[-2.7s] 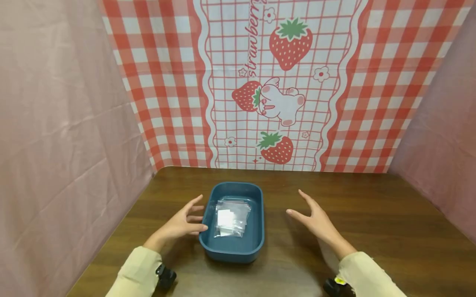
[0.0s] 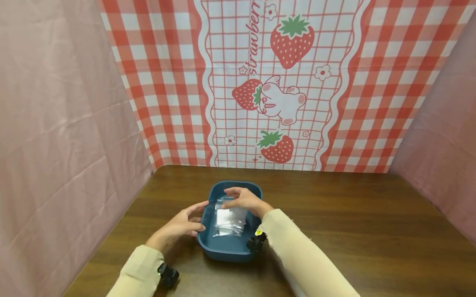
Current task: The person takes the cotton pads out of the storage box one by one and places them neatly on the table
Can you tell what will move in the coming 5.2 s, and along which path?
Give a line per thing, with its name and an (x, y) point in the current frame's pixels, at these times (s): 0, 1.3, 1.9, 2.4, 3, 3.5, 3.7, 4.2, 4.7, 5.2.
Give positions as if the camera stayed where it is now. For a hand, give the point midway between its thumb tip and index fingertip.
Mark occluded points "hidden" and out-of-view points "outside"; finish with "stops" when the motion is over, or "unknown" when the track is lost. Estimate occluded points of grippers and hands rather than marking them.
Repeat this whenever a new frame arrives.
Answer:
cotton pad in clear zip bag: (230, 218) (229, 211) (227, 199) (228, 196) (238, 191) (255, 193) (261, 195) (278, 200) (286, 205) (289, 210)
right hand: (228, 198) (227, 209) (225, 200) (227, 195) (238, 191) (253, 194) (261, 196) (277, 200) (285, 205) (288, 210)

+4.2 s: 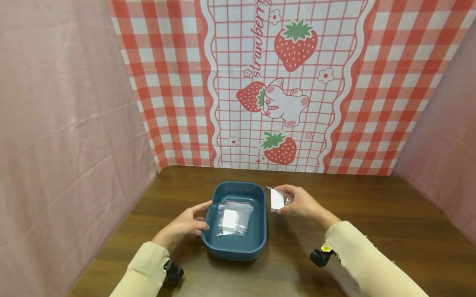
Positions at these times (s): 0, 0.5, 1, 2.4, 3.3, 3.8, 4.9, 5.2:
cotton pad in clear zip bag: (281, 200) (288, 205) (292, 210) stops
right hand: (280, 200) (288, 205) (291, 211) (284, 202) (271, 188) (256, 184) (232, 187) (230, 191)

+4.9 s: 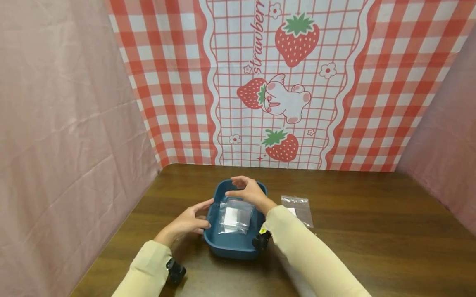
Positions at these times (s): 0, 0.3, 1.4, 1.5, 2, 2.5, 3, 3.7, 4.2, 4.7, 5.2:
cotton pad in clear zip bag: (236, 216) (236, 216) (236, 216) (234, 216) (235, 214) (234, 205) (236, 204) (253, 213) (272, 221) (296, 225) (320, 229)
right hand: (233, 186) (232, 190) (231, 214) (231, 216) (231, 212) (230, 203) (231, 202) (249, 212) (266, 220) (290, 224) (314, 228)

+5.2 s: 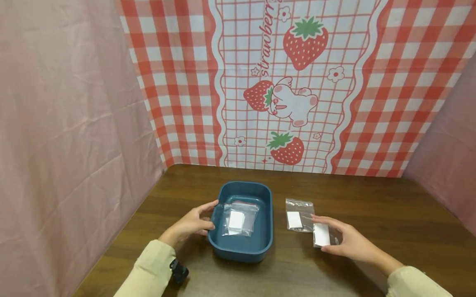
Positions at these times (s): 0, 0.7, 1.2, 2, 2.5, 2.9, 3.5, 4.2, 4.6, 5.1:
cotton pad in clear zip bag: (326, 233) (342, 230) (336, 220) stops
right hand: (319, 233) (335, 231) (329, 223) (328, 221) (324, 218) (314, 216) (294, 211) (271, 204) (260, 197) (249, 190)

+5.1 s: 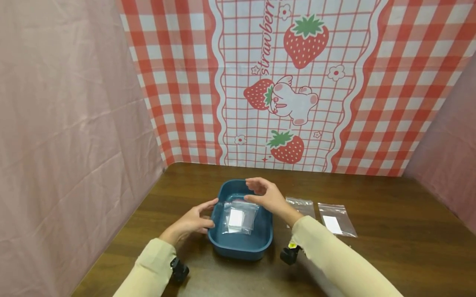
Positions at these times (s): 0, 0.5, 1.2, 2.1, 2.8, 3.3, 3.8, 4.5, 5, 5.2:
cotton pad in clear zip bag: (240, 217) (240, 217) (240, 217) (239, 215) (240, 204) (245, 209) (262, 217) (297, 232) (328, 234) (342, 234)
right hand: (249, 188) (239, 182) (232, 198) (236, 215) (234, 203) (240, 208) (255, 216) (289, 232) (320, 235) (334, 234)

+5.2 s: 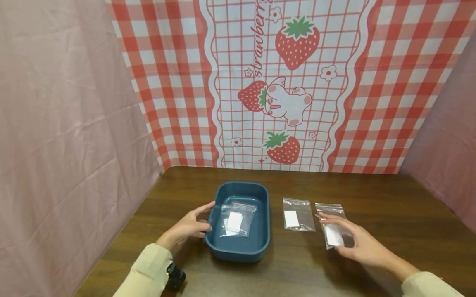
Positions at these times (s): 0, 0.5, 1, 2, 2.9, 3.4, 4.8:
cotton pad in clear zip bag: (338, 233) (364, 228) (372, 221) stops
right hand: (330, 234) (355, 227) (361, 222) (358, 223) (329, 216) (307, 212) (259, 193)

